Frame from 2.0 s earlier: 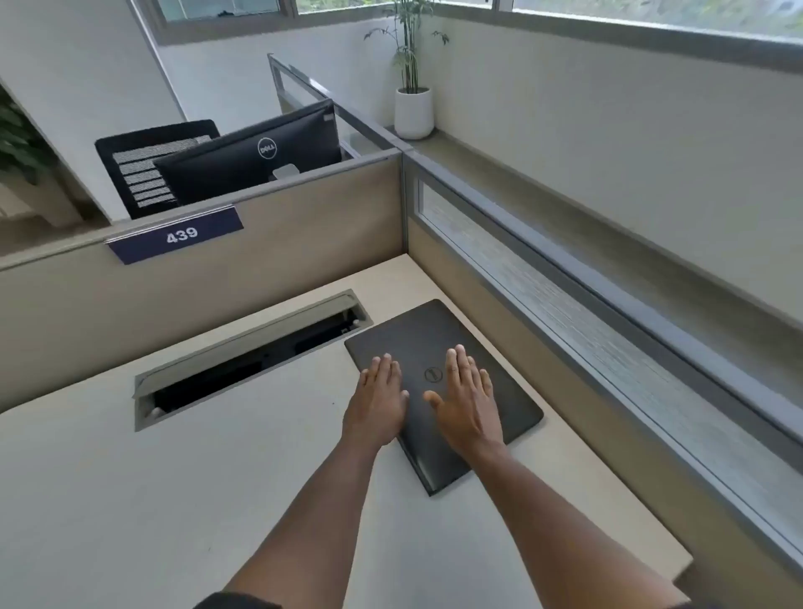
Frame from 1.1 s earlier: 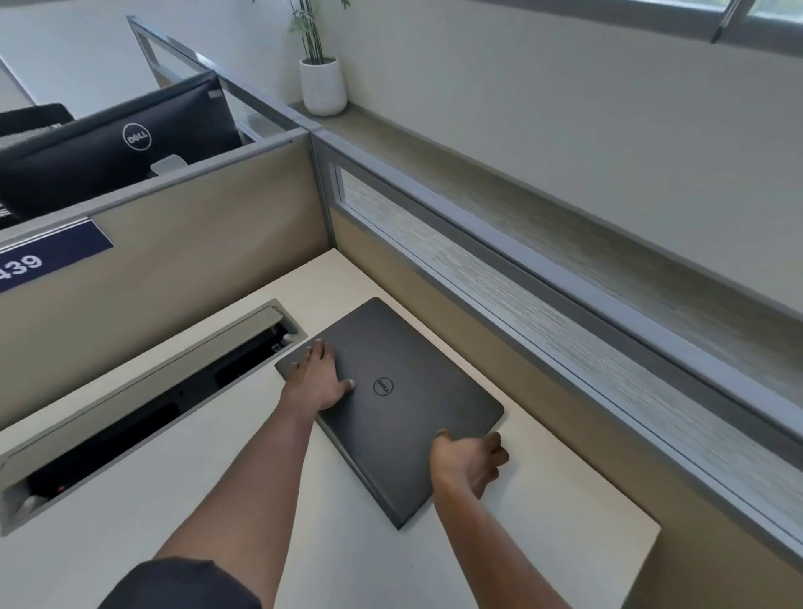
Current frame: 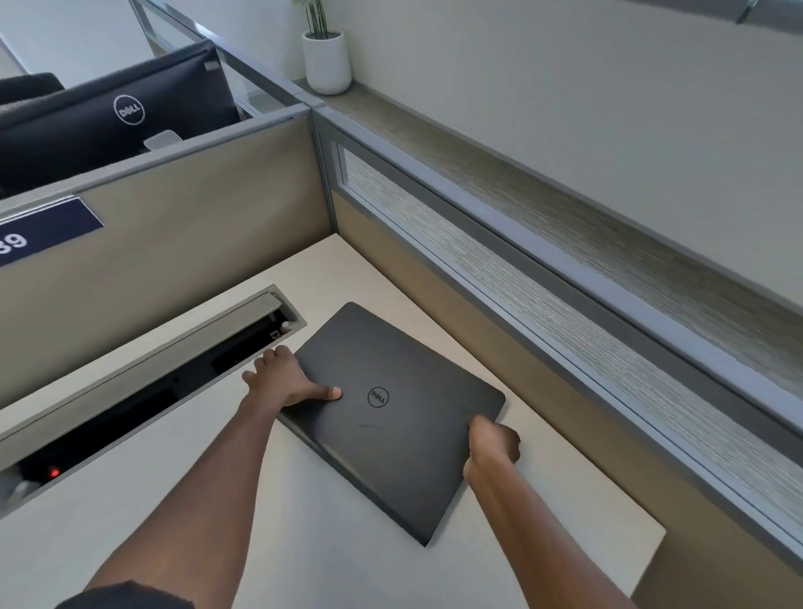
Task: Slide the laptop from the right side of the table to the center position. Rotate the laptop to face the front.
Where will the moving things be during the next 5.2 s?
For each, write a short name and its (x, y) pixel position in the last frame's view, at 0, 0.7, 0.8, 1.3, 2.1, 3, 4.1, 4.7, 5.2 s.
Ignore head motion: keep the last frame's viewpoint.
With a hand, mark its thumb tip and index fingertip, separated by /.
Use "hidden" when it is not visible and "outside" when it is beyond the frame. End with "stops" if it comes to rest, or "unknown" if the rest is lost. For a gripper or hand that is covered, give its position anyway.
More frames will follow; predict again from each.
dark gray Dell laptop: (381, 406) (325, 467) (303, 482) (188, 552) (161, 556) (155, 562) (150, 567) (161, 554) (168, 550)
left hand: (341, 395)/(280, 358) (253, 495)/(189, 506) (228, 522)/(165, 538) outside outside outside outside outside outside
right hand: (469, 427)/(479, 434) (412, 417)/(418, 418) (392, 417)/(400, 419) (271, 440)/(283, 438) (243, 459)/(249, 436) (291, 567)/(269, 467) (191, 501)/(184, 454) (166, 493)/(170, 444) (162, 493)/(154, 448)

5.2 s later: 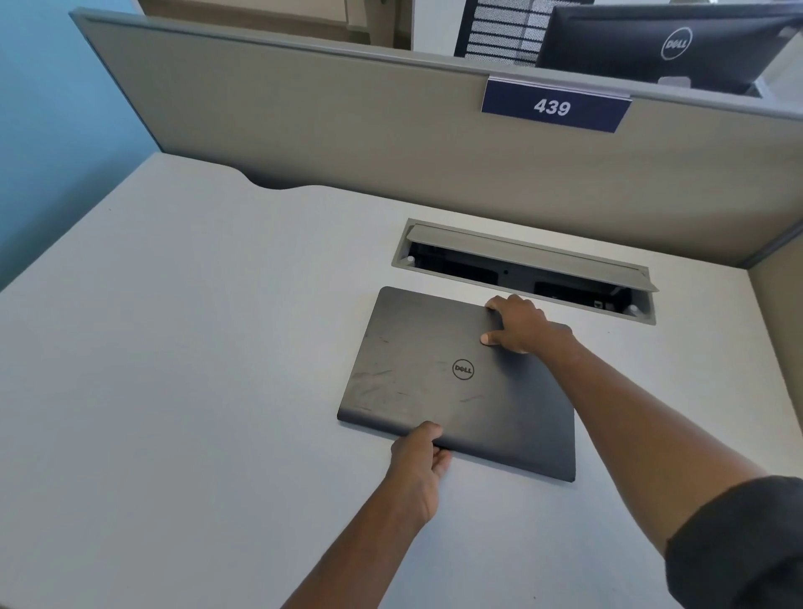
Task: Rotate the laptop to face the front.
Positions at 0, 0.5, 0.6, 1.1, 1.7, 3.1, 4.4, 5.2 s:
dark gray Dell laptop: (463, 377) (481, 399) (487, 407) (481, 413) (465, 397) (468, 367) (470, 367) (472, 362)
left hand: (440, 430)/(433, 433) (449, 465)/(436, 456) (450, 474)/(437, 458) (409, 435)/(407, 416) (403, 365)/(422, 353) (454, 312)/(480, 292) (409, 446)/(382, 379) (390, 423)/(382, 358)
right hand: (481, 341)/(491, 308) (517, 377)/(538, 353) (527, 386)/(549, 363) (534, 415)/(561, 411) (517, 437)/(530, 445) (461, 452)/(456, 448) (542, 433)/(585, 398) (542, 455)/(581, 420)

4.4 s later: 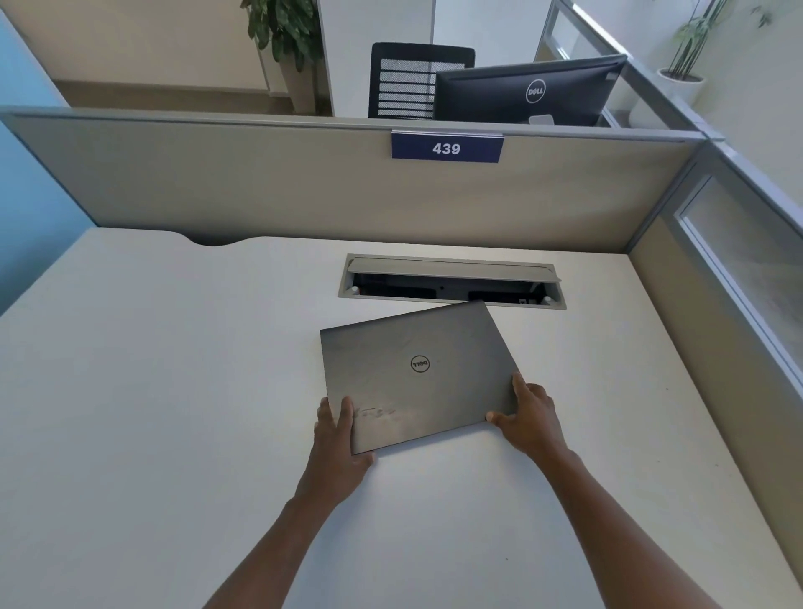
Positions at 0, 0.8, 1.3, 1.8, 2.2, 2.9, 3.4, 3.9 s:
left hand: (377, 452)/(343, 397) (357, 435)/(340, 377) (353, 430)/(339, 373) (353, 428)/(339, 374) (356, 428)/(338, 374) (391, 397)/(379, 365) (404, 403)/(393, 367) (401, 403)/(392, 369)
right hand: (488, 414)/(518, 378) (492, 433)/(518, 396) (497, 433)/(515, 401) (498, 434)/(513, 401) (498, 433)/(514, 401) (471, 416)/(496, 376) (442, 406)/(459, 373) (445, 407)/(460, 373)

